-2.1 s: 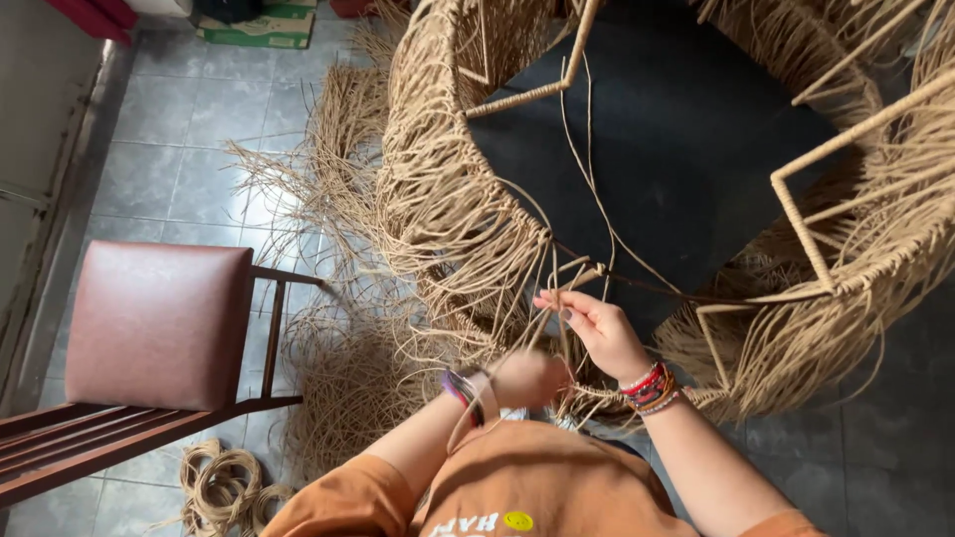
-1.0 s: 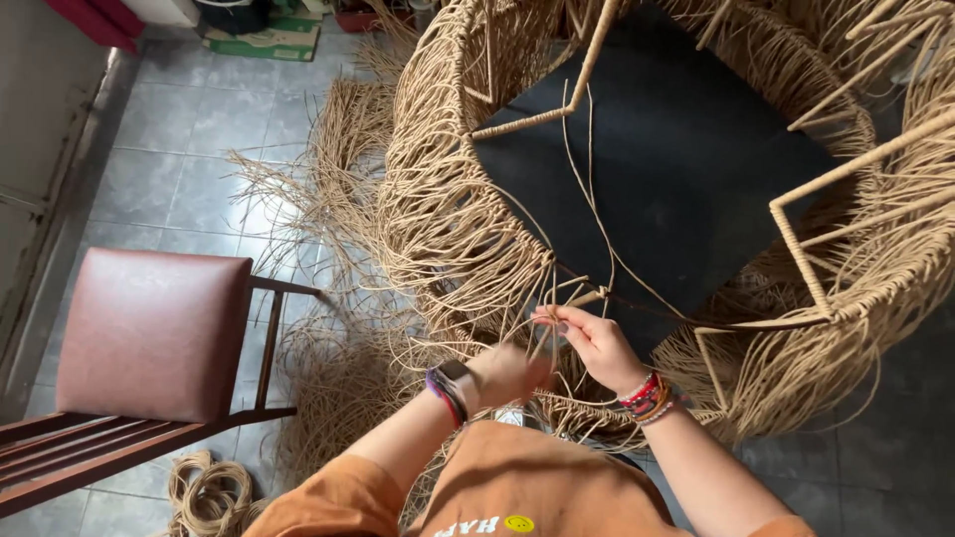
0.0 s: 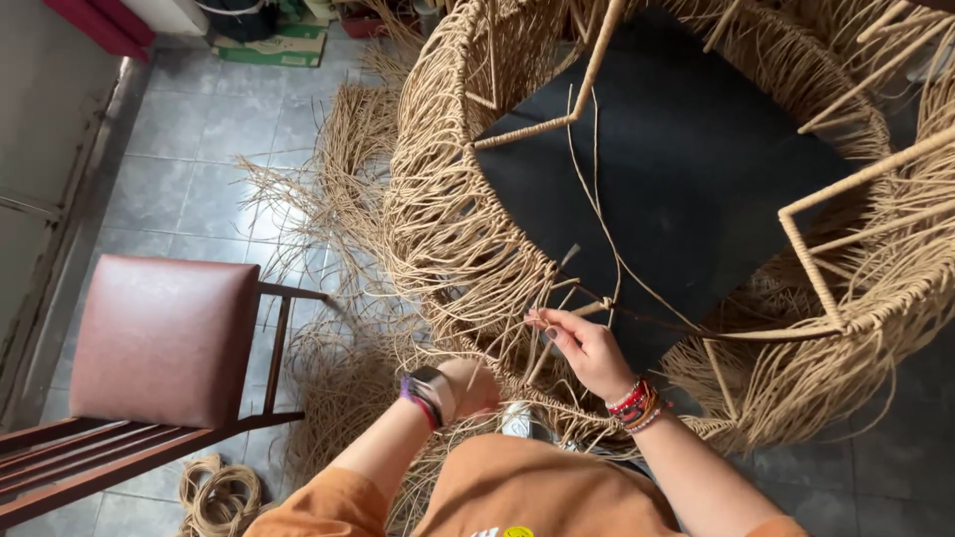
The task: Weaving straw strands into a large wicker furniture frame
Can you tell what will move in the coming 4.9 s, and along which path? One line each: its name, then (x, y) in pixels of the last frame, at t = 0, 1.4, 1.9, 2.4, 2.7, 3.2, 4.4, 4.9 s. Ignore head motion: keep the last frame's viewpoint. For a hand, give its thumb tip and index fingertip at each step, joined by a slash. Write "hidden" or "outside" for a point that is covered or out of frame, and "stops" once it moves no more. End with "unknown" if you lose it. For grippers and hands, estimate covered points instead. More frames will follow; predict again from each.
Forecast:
long tan straw strand: (525, 328) (560, 286) (552, 298) (545, 322) (536, 326) (460, 313) hidden hidden
left hand: (510, 406)/(502, 414) (576, 220)/(558, 231) (577, 214)/(557, 226) (540, 347)/(541, 354) (543, 316)/(549, 347) (369, 352)/(358, 336) outside outside
right hand: (546, 327)/(531, 314) (569, 352)/(553, 344) (562, 359)/(551, 350) (536, 399)/(530, 398) (553, 390)/(555, 397) (564, 282)/(564, 271) outside (441, 505)/(427, 479)

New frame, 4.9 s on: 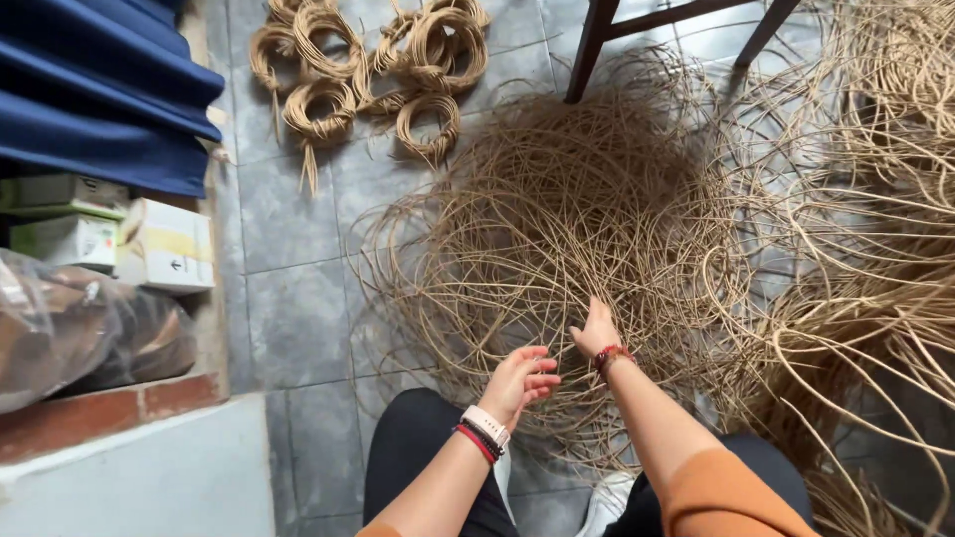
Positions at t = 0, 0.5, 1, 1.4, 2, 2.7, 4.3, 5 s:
long tan straw strand: (585, 295) (575, 367) outside outside hidden hidden hidden hidden
left hand: (540, 363)/(547, 356) (562, 346)/(615, 390) (622, 380)/(668, 350) unknown
right hand: (569, 332)/(591, 301) (588, 386)/(599, 404) outside outside unknown

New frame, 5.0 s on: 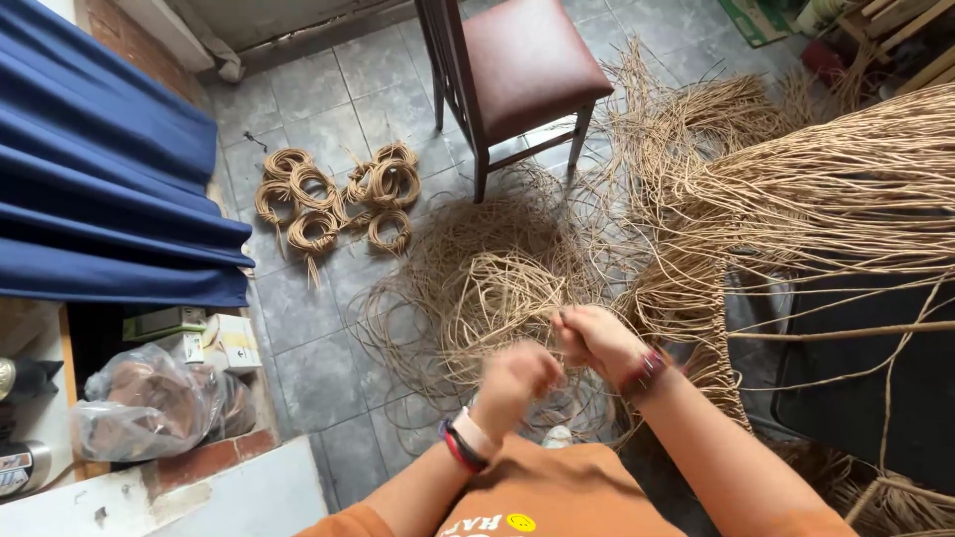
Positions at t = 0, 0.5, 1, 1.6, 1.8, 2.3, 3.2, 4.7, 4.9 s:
long tan straw strand: (555, 331) (547, 337) (554, 341) (570, 340) (573, 337) (584, 351) (623, 338) (701, 451) (722, 443)
left hand: (547, 361)/(566, 380) (529, 338)/(533, 317) (546, 349)/(553, 324) (557, 343)/(541, 353) (574, 353)/(551, 359) (559, 336)/(544, 339) (613, 362)/(617, 378) (667, 450)/(696, 438) (625, 322)/(628, 326)
right hand: (562, 317)/(557, 328) (615, 366)/(596, 387) (564, 352)/(571, 370) (607, 339)/(585, 323) (583, 346)/(558, 340) (633, 346)/(613, 358) (649, 307)/(616, 292) (705, 488)/(685, 481) outside

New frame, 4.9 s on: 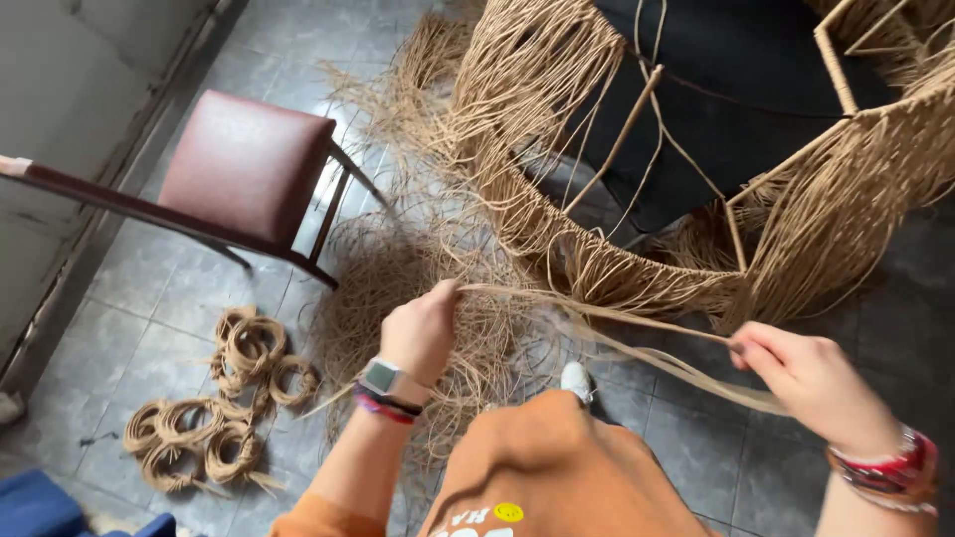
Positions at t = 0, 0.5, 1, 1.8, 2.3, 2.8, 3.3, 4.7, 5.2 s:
long tan straw strand: (597, 312) (637, 271) (655, 240) (663, 157) (625, 99) (606, 96) outside (634, 87) (623, 113)
left hand: (462, 301)/(469, 299) (502, 285)/(526, 266) (517, 278)/(532, 258) (623, 174)/(642, 132) (584, 91)/(593, 91) (551, 75)/(557, 79) (625, 99)/(642, 73) (626, 119)/(632, 106) (626, 175)/(612, 184)
right hand: (736, 345)/(721, 352) (768, 296)/(754, 302) (794, 238)/(790, 252) (682, 160)/(684, 172) (667, 114)/(664, 124) (664, 133)/(665, 146) (693, 22)/(687, 5) (643, 105)/(630, 112) (637, 100)/(630, 97)

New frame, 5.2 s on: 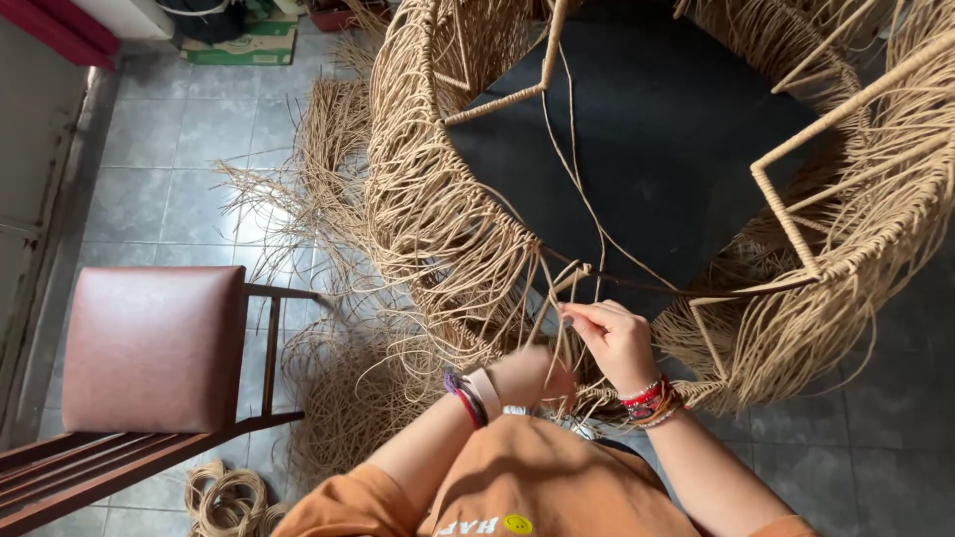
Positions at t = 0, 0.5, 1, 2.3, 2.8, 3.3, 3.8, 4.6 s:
long tan straw strand: (558, 313) (552, 312) (553, 313) (543, 309) (537, 297) (518, 309) (525, 302) (551, 285)
left hand: (579, 385)/(566, 388) (584, 349)/(585, 366) (562, 385)/(562, 390) (545, 346)/(565, 359) (542, 341)/(547, 345) (479, 372)/(469, 363) (530, 334)/(523, 340) (551, 256)/(539, 257)
right hand: (571, 312)/(562, 309) (566, 314)/(555, 303) (570, 317)/(556, 301) (554, 315)/(539, 299) (552, 314)/(537, 298) (539, 311)/(531, 297) (531, 309)/(523, 303) (560, 317)/(554, 310)

